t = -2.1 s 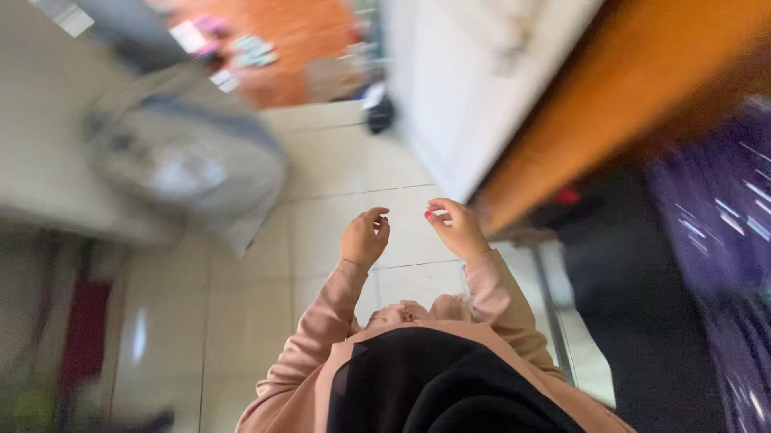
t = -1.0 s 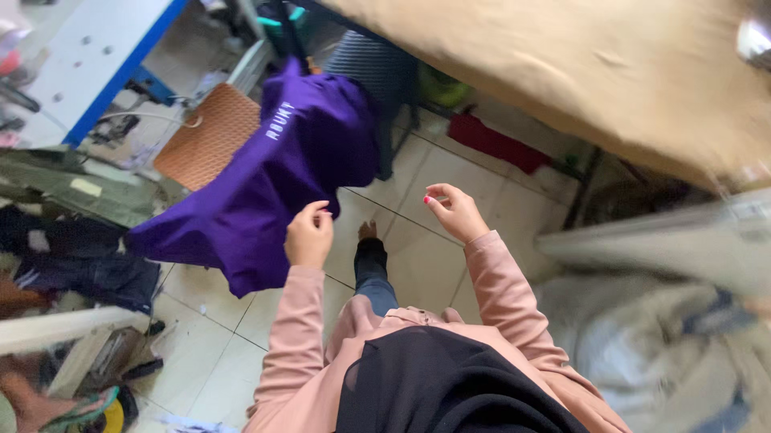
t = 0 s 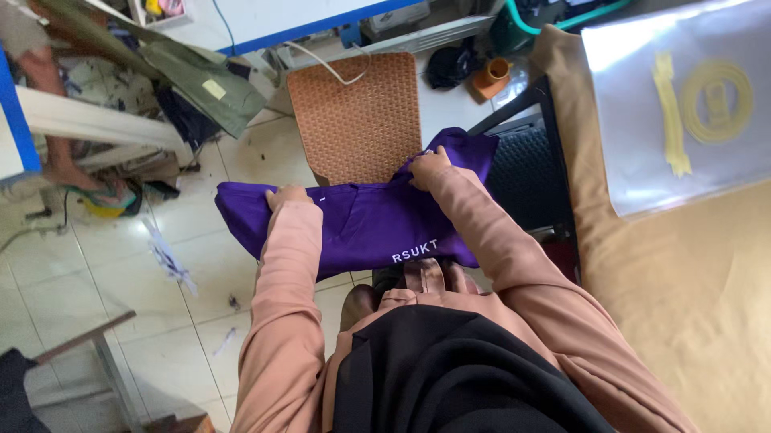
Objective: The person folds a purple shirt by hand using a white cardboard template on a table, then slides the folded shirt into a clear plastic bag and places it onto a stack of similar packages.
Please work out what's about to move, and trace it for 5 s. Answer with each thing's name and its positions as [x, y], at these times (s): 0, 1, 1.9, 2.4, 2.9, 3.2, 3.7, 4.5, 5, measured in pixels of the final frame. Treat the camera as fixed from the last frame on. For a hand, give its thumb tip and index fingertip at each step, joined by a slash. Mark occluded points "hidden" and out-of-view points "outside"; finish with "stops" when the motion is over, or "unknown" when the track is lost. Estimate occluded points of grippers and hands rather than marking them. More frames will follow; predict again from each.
purple shirt: [361, 220] [370, 205] [643, 300] outside outside outside outside outside outside
left hand: [311, 184]/[302, 181] [227, 227]/[226, 217] outside outside outside outside outside [724, 325]/outside [675, 300]/[713, 274]
right hand: [411, 186]/[412, 172] [486, 172]/[487, 162] outside unknown

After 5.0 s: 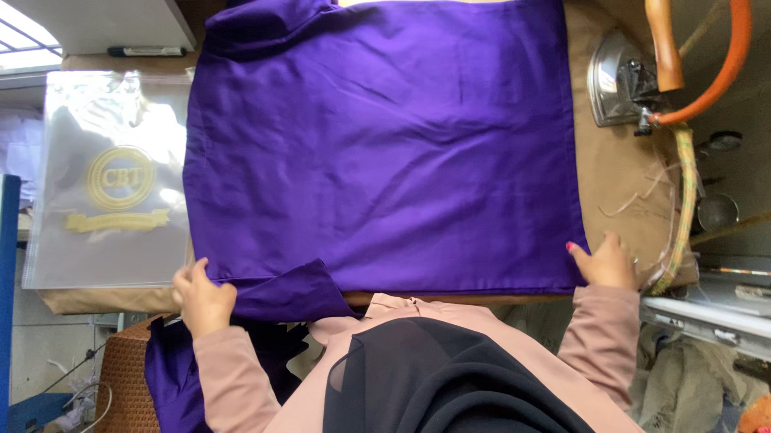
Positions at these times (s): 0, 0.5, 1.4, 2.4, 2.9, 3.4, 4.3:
purple shirt: [383, 150] [359, 165] [314, 160] [141, 171] stops
white cardboard template: hidden hidden hidden hidden hidden [202, 76] [262, 163]
left hand: [225, 283]/[205, 258] [248, 137]/[216, 116] [207, 99]/[200, 86] [171, 210]/[141, 195] [173, 211]/[143, 197] [128, 221]/[125, 202] [183, 199]/[165, 188]
right hand: [567, 243]/[599, 230] [508, 48]/[536, 19] [448, 48]/[461, 22] outside unknown

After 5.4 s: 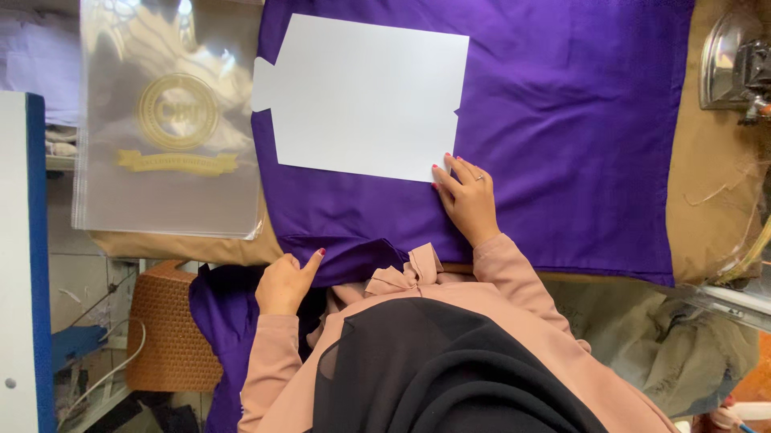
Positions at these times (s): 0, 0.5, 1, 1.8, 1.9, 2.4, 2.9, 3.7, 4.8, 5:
purple shirt: [476, 132] [476, 145] [538, 140] [547, 97] [527, 91] [506, 59] [499, 74] [493, 93] [458, 98] [461, 96]
left hand: [321, 252]/[297, 276] [308, 287]/[317, 282] [295, 246]/[304, 220] [270, 122]/[275, 102] [274, 78]/[278, 59] [279, 172]/[240, 168] [297, 144]/[257, 146] [346, 152]/[310, 127] [315, 117]/[299, 89] [316, 114]/[301, 88]
right hand: [435, 185]/[434, 168] [443, 243]/[440, 202] [602, 271]/[602, 255] [710, 198]/[710, 190] [700, 151]/[706, 147] [657, 167]/[677, 166] [685, 178]/[689, 180] [626, 169]/[662, 159] [416, 20]/[420, 3] [378, 31]/outside

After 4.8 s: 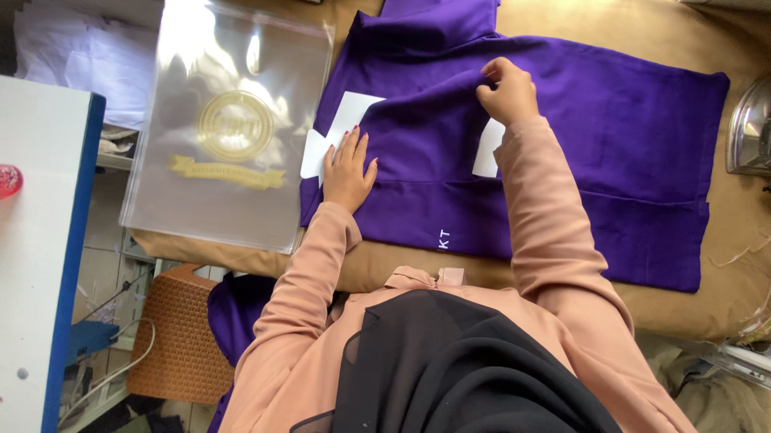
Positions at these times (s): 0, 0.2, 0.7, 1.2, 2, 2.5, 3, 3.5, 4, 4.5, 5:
purple shirt: [506, 156] [511, 156] [522, 164] [528, 162] [529, 159] [529, 159] [529, 159] [519, 158] [504, 201] [519, 202] [520, 203]
white cardboard template: [353, 114] [353, 114] [353, 114] [353, 114] [447, 143] [449, 139] [319, 159] stops
left hand: [376, 161]/[365, 134] [378, 158]/[368, 134] [342, 133]/[348, 125] [384, 128]/[382, 123] [373, 109]/[375, 110] [392, 125]/[388, 110] [370, 59]/[352, 25] [370, 20]/[363, 14] [353, 188]/[352, 180] [359, 141]/[347, 122] [361, 210]/[356, 205]
right hand: [482, 88]/[487, 72] [447, 94]/[465, 67] [437, 208]/[400, 194] [465, 174]/[456, 169] [498, 147]/[513, 129] [504, 146]/[520, 128] [586, 97]/[601, 65] [649, 94]/[649, 92] [678, 221]/[673, 230] [485, 164]/[496, 153] [463, 202]/[470, 198]

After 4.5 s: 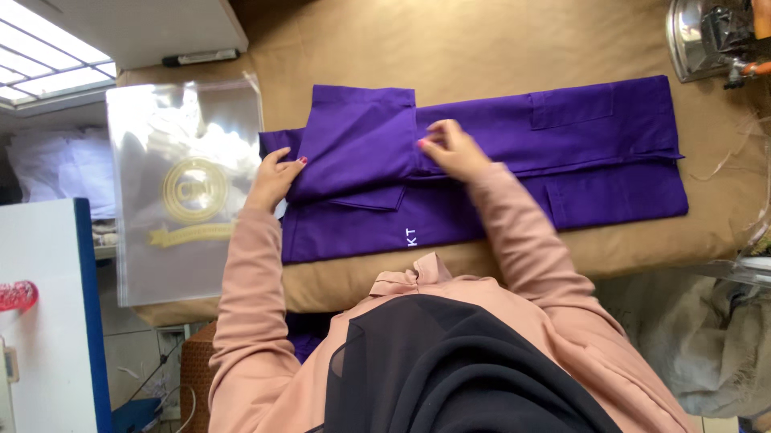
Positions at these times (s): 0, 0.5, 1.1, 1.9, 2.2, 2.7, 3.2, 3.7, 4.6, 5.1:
purple shirt: [470, 168] [466, 168] [468, 161] [452, 173] [451, 173] [464, 159] [461, 158] [442, 168] [460, 178] [343, 188]
left hand: [302, 161]/[290, 148] [320, 223]/[316, 219] [362, 186]/[348, 163] [513, 142]/[500, 108] [624, 152]/[635, 114] [657, 58]/[612, 81] [632, 82]/[634, 73] [641, 178]/[614, 140] [608, 129]/[638, 53] [291, 225]/[278, 188]
right hand: [422, 143]/[431, 129] [413, 185]/[420, 180] [416, 179]/[420, 143] [652, 144]/[678, 137] [644, 148]/[669, 147] [631, 153]/[634, 121] [603, 169]/[617, 148] [620, 193]/[633, 190] [468, 229]/[459, 216] [340, 230]/[323, 213]

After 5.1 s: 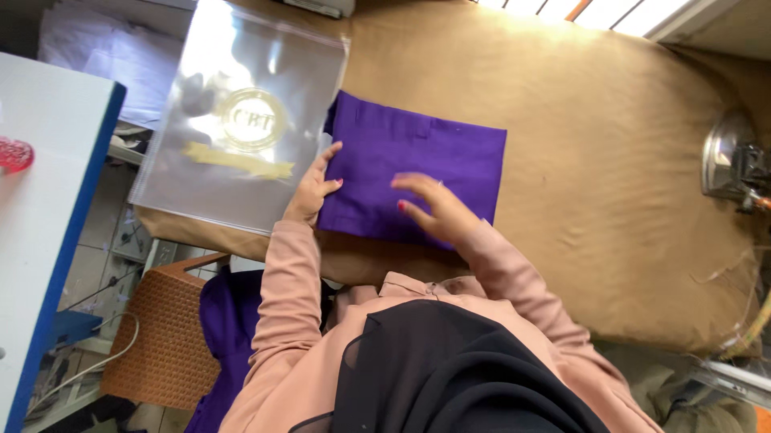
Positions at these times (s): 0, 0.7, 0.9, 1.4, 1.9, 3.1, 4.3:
purple shirt: [412, 171] [399, 170] [393, 175] [448, 177] [695, 180] [601, 212] [599, 204]
white cardboard template: [323, 146] [323, 146] [323, 146] [399, 127] hidden hidden hidden
left hand: [344, 186]/[346, 145] [339, 203]/[285, 173] [332, 205]/[289, 183] [385, 190]/[369, 184] [601, 220]/[613, 209] [455, 179]/[453, 172] [312, 150]/[307, 141]
right hand: [401, 208]/[392, 185] [325, 126]/[316, 88] [339, 121]/[327, 81] [480, 102]/[475, 85] [748, 253]/[759, 243] [649, 258]/[674, 256] [440, 219]/[445, 205]

